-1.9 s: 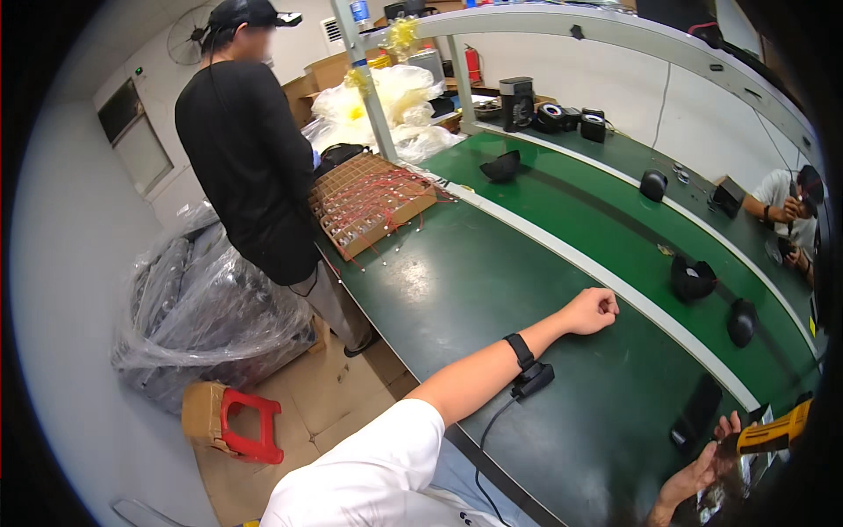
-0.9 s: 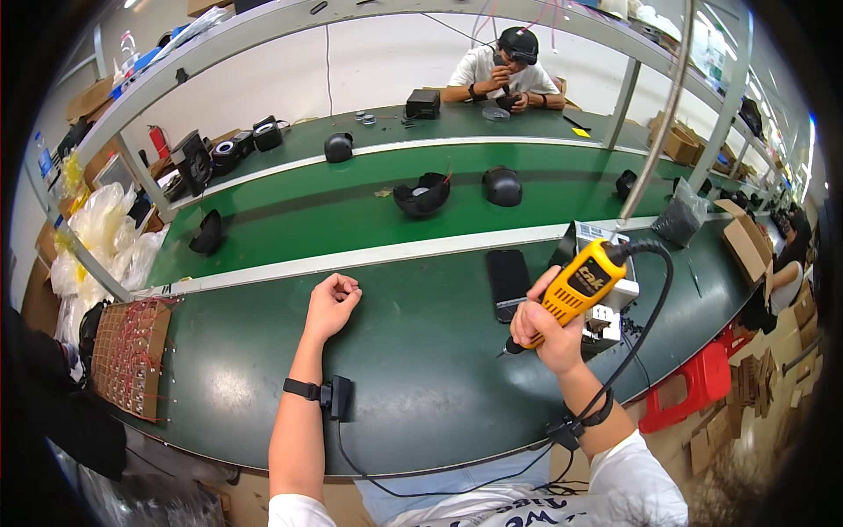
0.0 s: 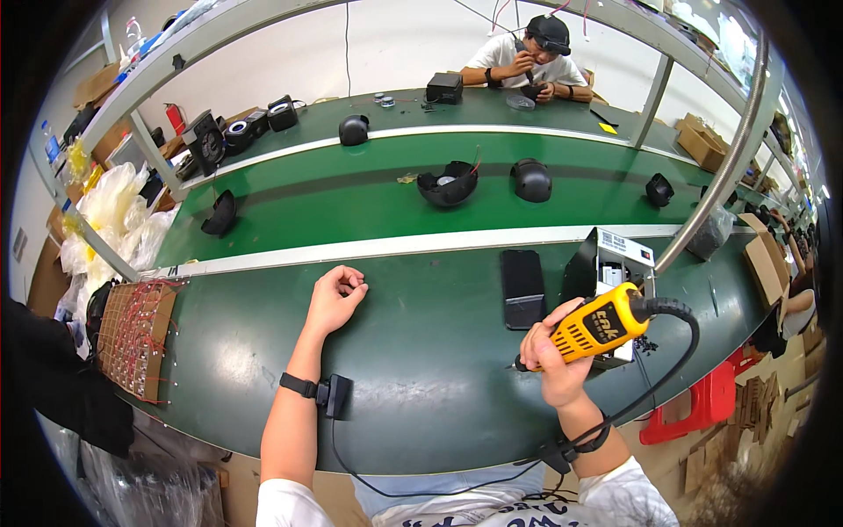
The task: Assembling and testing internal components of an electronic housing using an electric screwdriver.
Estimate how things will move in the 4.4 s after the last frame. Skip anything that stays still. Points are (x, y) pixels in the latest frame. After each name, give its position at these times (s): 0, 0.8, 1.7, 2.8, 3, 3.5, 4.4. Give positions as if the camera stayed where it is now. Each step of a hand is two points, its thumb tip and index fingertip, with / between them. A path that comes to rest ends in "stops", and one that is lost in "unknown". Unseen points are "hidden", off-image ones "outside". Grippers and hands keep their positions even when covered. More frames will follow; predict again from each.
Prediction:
yellow electric screwdriver: (590, 329) (598, 327) (590, 335) (617, 331) (599, 329) (579, 336) (568, 339)
black speaker housing with red wire: (220, 213) (220, 213) (278, 209) (483, 387) stops
left hand: (363, 286)/(355, 286) (262, 237)/(247, 236) (279, 224)/(265, 219) (474, 421)/(477, 408) stops
right hand: (537, 341)/(554, 313) (552, 332)/(574, 301) (538, 343)/(561, 314) (552, 356)/(568, 304) (543, 362)/(562, 311) (540, 382)/(558, 318) (550, 377)/(565, 320)

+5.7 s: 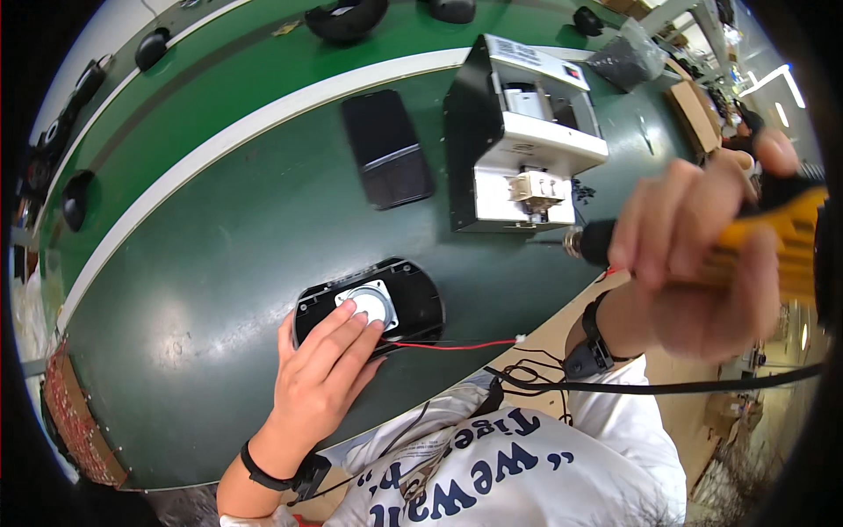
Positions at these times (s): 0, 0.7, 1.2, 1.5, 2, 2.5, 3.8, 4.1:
yellow electric screwdriver: (744, 237) (707, 170) (437, 332) (341, 337) (329, 317) (304, 344) (352, 295) (643, 270)
black speaker housing with red wire: (369, 307) (373, 306) (386, 308) (383, 307) (385, 308) (385, 307) (368, 311) (383, 307)
left hand: (372, 364)/(375, 331) (375, 361)/(381, 326) (382, 361)/(391, 332) (382, 362)/(391, 334) (387, 365)/(391, 333) (387, 367)/(391, 335) (382, 362)/(386, 333) (382, 359)/(390, 327)
right hand: (777, 238)/(759, 105) (654, 162)/(639, 107) (495, 428)/(438, 113) (352, 453)/(350, 231) (333, 409)/(336, 204) (310, 414)/(305, 249) (280, 363)/(315, 252) (621, 304)/(565, 35)

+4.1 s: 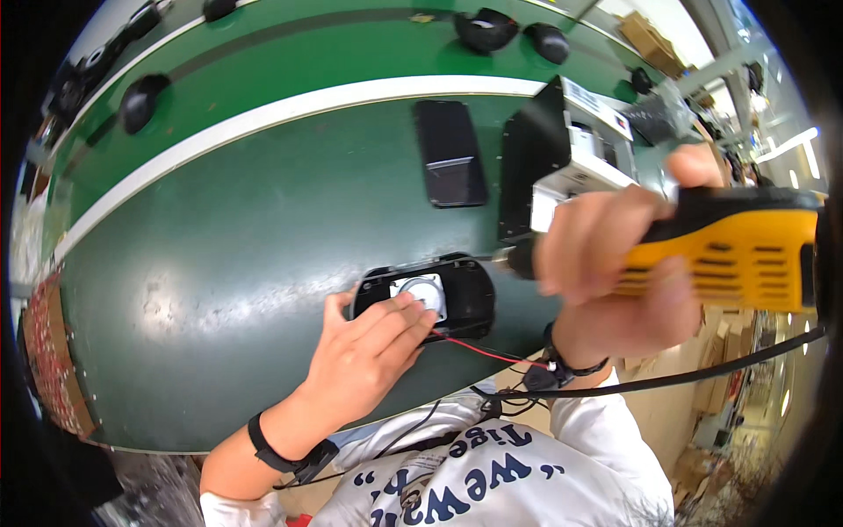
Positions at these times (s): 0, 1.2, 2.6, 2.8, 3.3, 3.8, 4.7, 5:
yellow electric screwdriver: (692, 250) (638, 305) (480, 288) (482, 299) (484, 293) (477, 293) (603, 100) (490, 19)
black speaker housing with red wire: (424, 298) (425, 299) (431, 297) (433, 295) (431, 295) (425, 291) (386, 274) (328, 240)
left hand: (412, 349)/(430, 317) (410, 345)/(427, 318) (416, 344)/(431, 318) (418, 346)/(434, 319) (416, 344)/(431, 318) (414, 342)/(427, 316) (375, 302)/(366, 260) (298, 248)/(262, 212)
right hand: (683, 266)/(661, 109) (651, 335)/(647, 180) (481, 409)/(540, 322) (486, 412)/(542, 331) (483, 402)/(543, 311) (476, 388)/(495, 331) (500, 154)/(514, 134) (431, 185)/(440, 158)

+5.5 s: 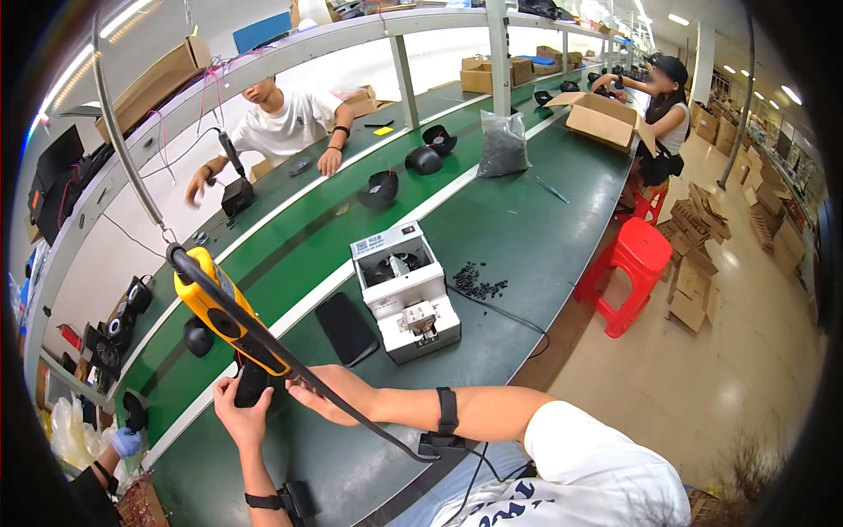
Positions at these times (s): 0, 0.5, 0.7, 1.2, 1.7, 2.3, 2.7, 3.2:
yellow electric screwdriver: (230, 314) (245, 318) (288, 300) (335, 275) (332, 273) (324, 261) (296, 279) (313, 277)
black speaker housing with red wire: (252, 378) (228, 344) (225, 329) (219, 329) (157, 376) (172, 373) (181, 362) (181, 362)
left hand: (267, 394)/(242, 382) (240, 360)/(221, 351) (247, 347)/(226, 332) (248, 338)/(226, 326) (186, 371)/(167, 371) (192, 383)/(169, 385) (207, 406)/(189, 399) (212, 409)/(199, 401)
right hand: (298, 391)/(293, 383) (295, 393)/(300, 388) (304, 394)/(308, 394) (313, 381)/(317, 391) (317, 382)/(322, 392) (314, 372)/(324, 385) (308, 381)/(311, 369) (438, 401)/(475, 337)

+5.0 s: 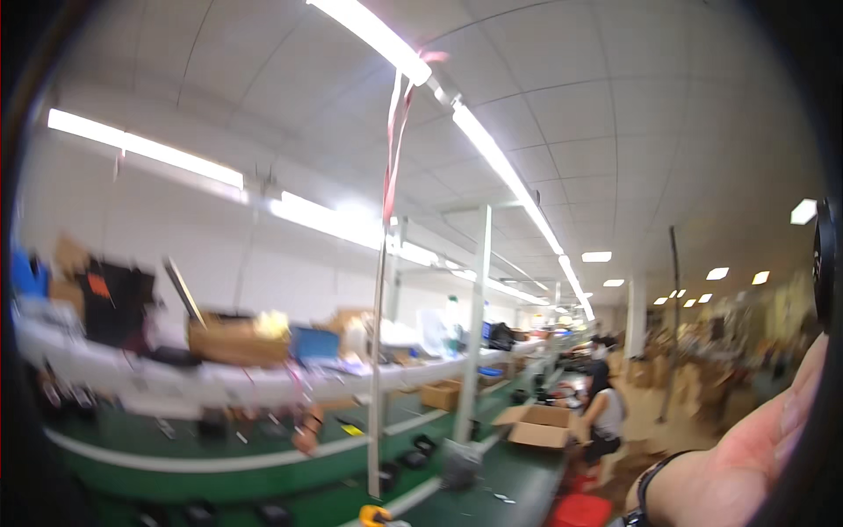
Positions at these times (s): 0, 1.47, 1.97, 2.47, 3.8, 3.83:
yellow electric screwdriver: (375, 519) (375, 519) (375, 519) (375, 519) outside outside
black speaker housing with red wire: hidden (106, 468) (106, 468) (106, 468) outside outside
left hand: (143, 518)/(129, 499) outside outside outside outside outside

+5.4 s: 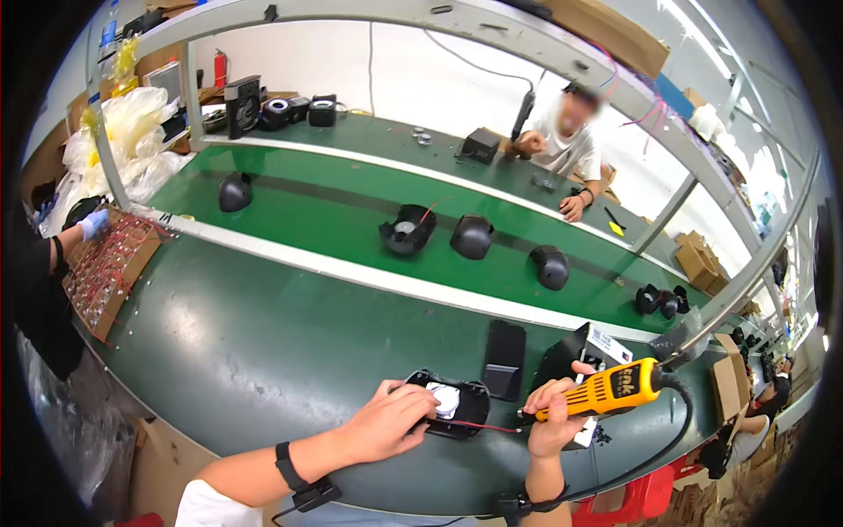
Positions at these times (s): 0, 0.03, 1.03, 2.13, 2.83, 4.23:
yellow electric screwdriver: (601, 391) (599, 392) (559, 385) (554, 395) (545, 384) (547, 377)
left hand: (417, 432)/(426, 422) (419, 431)/(427, 420) (421, 453)/(423, 445) (419, 458)/(421, 448) (419, 455)/(422, 444) (424, 456)/(427, 442)
right hand: (556, 391)/(578, 363) (557, 391)/(578, 363) (537, 428)/(573, 364) (521, 446)/(567, 379) (531, 426)/(554, 366) (527, 423)/(547, 370)

